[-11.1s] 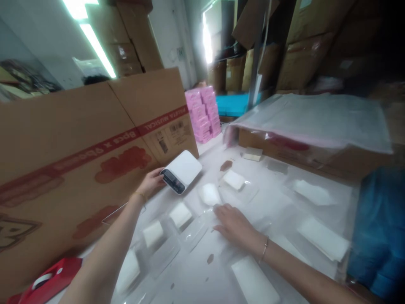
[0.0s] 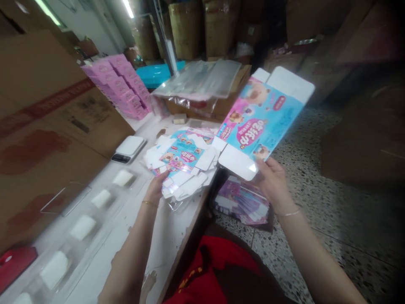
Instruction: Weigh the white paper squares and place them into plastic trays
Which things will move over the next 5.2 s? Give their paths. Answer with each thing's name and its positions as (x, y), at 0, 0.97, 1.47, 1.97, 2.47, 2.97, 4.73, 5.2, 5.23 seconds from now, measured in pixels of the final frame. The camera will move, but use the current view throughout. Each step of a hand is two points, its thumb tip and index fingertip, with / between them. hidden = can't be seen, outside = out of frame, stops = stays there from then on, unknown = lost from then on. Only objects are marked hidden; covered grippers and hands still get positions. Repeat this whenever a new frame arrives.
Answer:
pile of flat printed cartons: (182, 160) (198, 154) stops
blue and pink printed carton: (261, 122) (166, 261) outside outside outside outside (160, 227) hidden hidden
red tape dispenser: (14, 263) (14, 263) (14, 263) (14, 263) (14, 263) (14, 263) (0, 283) outside outside
left hand: (172, 171)/(172, 169) (125, 276)/(112, 267) outside outside outside outside (8, 278)/outside outside outside
right hand: (256, 158)/(252, 153) (144, 282)/(131, 268) outside/(128, 291) outside/(121, 298) (127, 300)/(122, 281) outside/(123, 282) (161, 213)/(167, 202) unknown

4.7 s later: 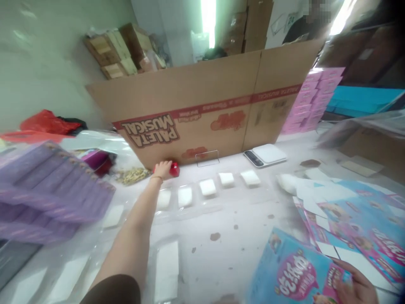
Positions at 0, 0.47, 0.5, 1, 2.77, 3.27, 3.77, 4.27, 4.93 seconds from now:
blue and pink printed carton: (297, 274) hidden hidden hidden (272, 294) outside outside outside outside
red tape dispenser: (168, 170) (167, 167) (168, 167) (250, 275) (255, 299) stops
clear plastic tray with paper squares: (168, 270) (168, 270) (168, 270) (168, 270) (168, 270) (168, 270) (168, 270) (170, 273) (199, 268)
left hand: (175, 172)/(173, 164) (168, 174)/(167, 167) (169, 174)/(167, 166) (249, 249)/(237, 239) (231, 293)/(224, 296) outside unknown

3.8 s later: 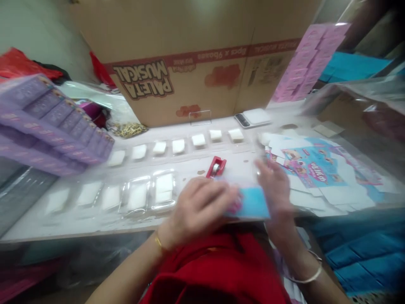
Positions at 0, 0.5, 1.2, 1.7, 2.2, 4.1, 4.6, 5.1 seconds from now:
blue and pink printed carton: (244, 204) (249, 249) (220, 204) (222, 200) (215, 185) (229, 175) (229, 176) (227, 185)
clear plastic tray with paper squares: (164, 188) (164, 189) (185, 179) hidden hidden hidden hidden hidden
left hand: (231, 215)/(243, 194) (169, 173)/(169, 169) (168, 169)/(167, 171) (206, 209)/(219, 191) (216, 198)/(210, 189) (210, 175)/(208, 183) (207, 185)/(203, 193) (203, 184)/(198, 192)
right hand: (267, 196)/(256, 170) (252, 226)/(241, 218) (226, 227)/(228, 188) (224, 224)/(226, 185) (227, 199)/(232, 177) (241, 155)/(229, 158) (241, 157)/(230, 160) (248, 162)/(246, 163)

